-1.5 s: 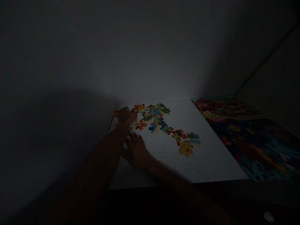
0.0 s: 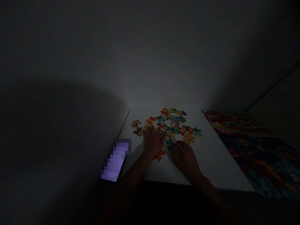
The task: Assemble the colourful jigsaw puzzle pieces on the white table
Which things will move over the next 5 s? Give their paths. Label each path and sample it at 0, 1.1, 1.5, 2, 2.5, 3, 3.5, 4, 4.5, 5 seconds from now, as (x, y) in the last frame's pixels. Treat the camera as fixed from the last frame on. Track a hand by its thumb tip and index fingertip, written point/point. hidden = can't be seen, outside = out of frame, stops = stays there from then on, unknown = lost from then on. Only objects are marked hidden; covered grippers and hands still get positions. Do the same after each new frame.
blue jigsaw piece with sandy edge: (170, 144) (148, 136) stops
yellow jigsaw piece: (188, 138) hidden hidden (173, 139) (173, 131) stops
left hand: (163, 137)/(159, 129) (158, 131)/(154, 124) (171, 144)/(171, 135) (154, 128)/(154, 124) (159, 132)/(161, 130) (152, 151)/(154, 147) (151, 155)/(154, 150) (160, 176)/(160, 169) (163, 182)/(161, 173) (163, 163)/(162, 153)
right hand: (172, 150)/(172, 144) (181, 144)/(186, 135) (187, 134)/(190, 128) (170, 144)/(173, 131) (177, 125)/(179, 120) (181, 140)/(178, 135) (182, 148)/(179, 141) (137, 151)/(135, 151) (117, 170)/(116, 152) (144, 134)/(146, 125)

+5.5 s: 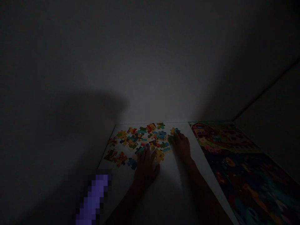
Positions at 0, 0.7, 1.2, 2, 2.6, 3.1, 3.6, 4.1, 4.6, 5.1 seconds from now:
green jigsaw piece: (171, 139) (174, 154) (174, 154) (172, 153) (176, 151) (180, 149) stops
blue, green and yellow jigsaw piece: (175, 131) (181, 180) (165, 189) (144, 193) (144, 193) (142, 191) (144, 191) (145, 193) (147, 194) (154, 179)
green and pale blue striped jigsaw piece: (165, 148) (165, 148) (165, 148) (165, 148) (165, 148) (165, 148) (165, 151) (171, 162) (170, 164) (173, 160)
left hand: (156, 165)/(155, 152) (153, 174)/(157, 167) (161, 197)/(161, 181) (142, 203)/(138, 186) (143, 202)/(137, 189) (142, 198)/(136, 187) (142, 200)/(137, 188) (142, 202)/(138, 189) (138, 203)/(138, 196) (151, 187)/(152, 175)
right hand: (172, 139)/(173, 134) (183, 202)/(179, 187) (184, 206)/(179, 198) (172, 156)/(175, 147) (172, 155)/(176, 147) (170, 156)/(168, 149) (170, 160)/(168, 154) (176, 174)/(174, 166) (176, 174)/(174, 166) (175, 167)/(175, 163)

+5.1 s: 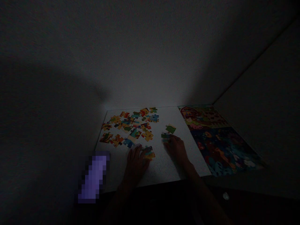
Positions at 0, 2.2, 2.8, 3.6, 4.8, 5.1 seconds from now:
green jigsaw piece: (171, 129) (171, 129) (171, 128) hidden (173, 137) (172, 138)
blue, green and yellow jigsaw piece: (149, 153) (149, 150) (148, 148) (141, 144) (120, 139) (120, 139)
left hand: (147, 159)/(147, 150) (146, 154)/(148, 146) (145, 151)/(147, 144) (138, 149)/(139, 142) (123, 140)/(121, 135) (122, 141)/(121, 135)
right hand: (166, 143)/(167, 140) (190, 158)/(188, 150) (171, 131)/(174, 126) unknown

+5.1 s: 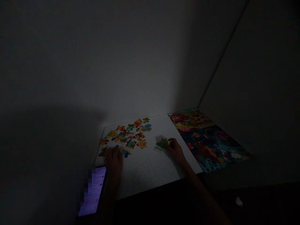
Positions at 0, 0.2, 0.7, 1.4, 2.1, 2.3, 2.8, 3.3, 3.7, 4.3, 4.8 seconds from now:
green jigsaw piece: (164, 143) (163, 144) (162, 145) (160, 144) (158, 146) (158, 146) (161, 143) hidden hidden hidden hidden
blue jigsaw piece with sandy edge: (126, 153) (126, 152) (131, 157) (131, 159) (132, 158) (136, 156) (157, 147) (159, 145) stops
teal and red jigsaw piece: (131, 144) (131, 144) (131, 144) (131, 144) (131, 144) (131, 144) (131, 144) (131, 144) (131, 144) (131, 145) (139, 155)
left hand: (120, 152)/(118, 148) (125, 155)/(126, 152) (131, 160)/(133, 155) (132, 160)/(132, 150) (133, 163)/(134, 154) (137, 164)/(142, 154) (149, 158)/(153, 146) (153, 156)/(155, 152) (152, 157)/(156, 152) (135, 150)/(133, 145) (136, 160)/(136, 151)

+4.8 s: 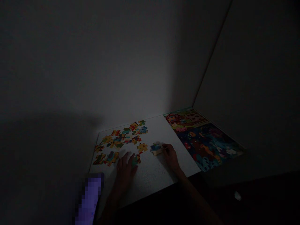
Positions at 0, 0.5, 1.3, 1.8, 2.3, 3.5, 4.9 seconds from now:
teal and red jigsaw piece: (136, 160) (136, 159) (149, 156) (155, 150) stops
left hand: (133, 165)/(133, 156) (131, 167)/(133, 158) (146, 161)/(145, 152) (152, 155)/(153, 146) (155, 156)/(155, 149) (132, 148)/(133, 144) (130, 148)/(127, 144)

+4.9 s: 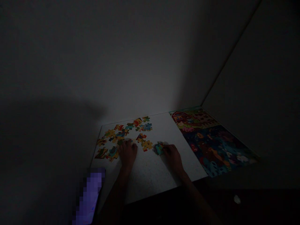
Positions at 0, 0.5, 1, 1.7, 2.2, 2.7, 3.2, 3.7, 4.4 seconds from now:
yellow jigsaw piece: (147, 145) (147, 145) (147, 145) (147, 145) (147, 145) (147, 145) (147, 144) (132, 151) (122, 150)
pale blue and red jigsaw piece: (130, 142) (131, 148) (134, 150) (142, 155) (161, 153) (160, 150) stops
left hand: (133, 145)/(130, 140) (134, 149)/(129, 144) (136, 154)/(136, 147) (143, 157)/(144, 149) (161, 158)/(164, 145) (158, 156)/(159, 147) (156, 157)/(154, 149) (139, 160)/(140, 154) (134, 152)/(134, 148)

